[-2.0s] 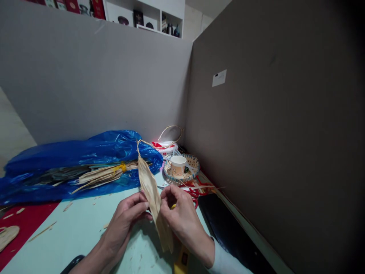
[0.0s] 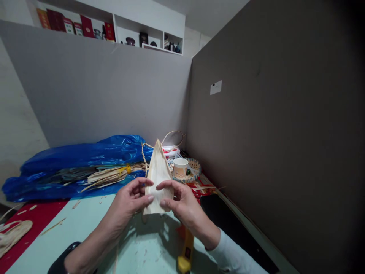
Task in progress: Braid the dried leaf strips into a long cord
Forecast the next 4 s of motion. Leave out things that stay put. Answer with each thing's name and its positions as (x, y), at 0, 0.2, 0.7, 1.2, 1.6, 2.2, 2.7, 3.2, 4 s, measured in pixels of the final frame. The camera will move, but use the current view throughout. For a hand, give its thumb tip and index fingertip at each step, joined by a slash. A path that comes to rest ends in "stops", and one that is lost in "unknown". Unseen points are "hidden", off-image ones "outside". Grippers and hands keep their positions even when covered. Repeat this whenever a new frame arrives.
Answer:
wide dried corn husk: (158, 181) (158, 178) (157, 183) (160, 185) (160, 184) (159, 185) (160, 185) (162, 184) (175, 176)
left hand: (157, 196)/(153, 185) (152, 193)/(149, 180) (155, 190)/(150, 186) (158, 195)/(155, 189) (160, 198)/(156, 192) (159, 198)/(156, 192) (159, 200)/(158, 195) (156, 189)/(152, 177) unknown
right hand: (162, 205)/(158, 190) (163, 200)/(160, 187) (158, 198)/(163, 196) (158, 200)/(165, 193) (161, 203)/(165, 194) (158, 202)/(163, 194) (158, 205)/(164, 196) (161, 199)/(164, 191) (178, 186)/(175, 179)

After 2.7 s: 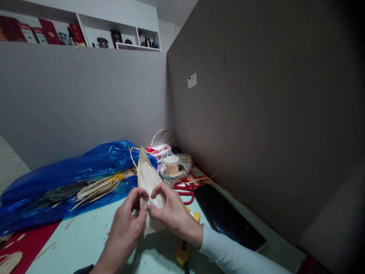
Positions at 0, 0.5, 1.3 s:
wide dried corn husk: (149, 187) (150, 186) (163, 176)
left hand: (149, 202)/(148, 197) (143, 193)/(140, 181) unknown
right hand: (149, 207)/(154, 197) (149, 202)/(153, 193) (167, 185)/(164, 178)

